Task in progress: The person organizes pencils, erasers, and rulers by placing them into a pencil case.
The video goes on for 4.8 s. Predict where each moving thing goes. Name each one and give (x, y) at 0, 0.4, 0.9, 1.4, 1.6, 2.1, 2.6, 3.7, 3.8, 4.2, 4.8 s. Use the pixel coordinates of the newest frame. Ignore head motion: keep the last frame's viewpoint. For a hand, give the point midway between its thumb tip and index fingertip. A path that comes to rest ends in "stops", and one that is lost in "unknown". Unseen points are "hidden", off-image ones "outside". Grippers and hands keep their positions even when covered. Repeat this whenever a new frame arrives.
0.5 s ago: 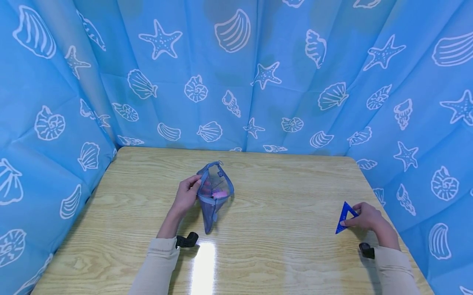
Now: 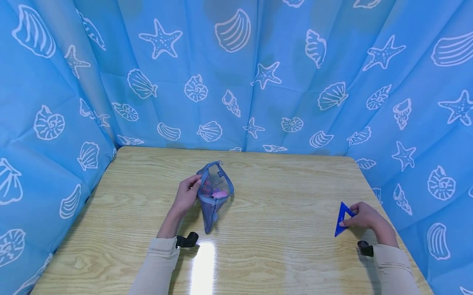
blue plastic triangle ruler: (343, 219) (342, 219) (342, 219) (338, 217) (336, 217) (327, 215) (316, 212) (300, 207) (299, 207) (293, 205) (281, 199)
right hand: (345, 213) (344, 211) (346, 204) (345, 203) (343, 203) (333, 201) (323, 198) (306, 193) (305, 192) (299, 190) (288, 184)

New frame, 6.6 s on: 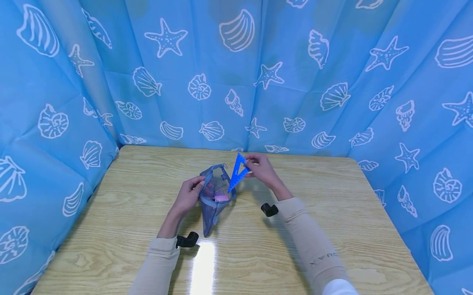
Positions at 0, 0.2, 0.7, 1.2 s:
blue plastic triangle ruler: (238, 172) (235, 175) (227, 182) (223, 185)
right hand: (248, 159) (244, 162) (236, 168) (229, 172)

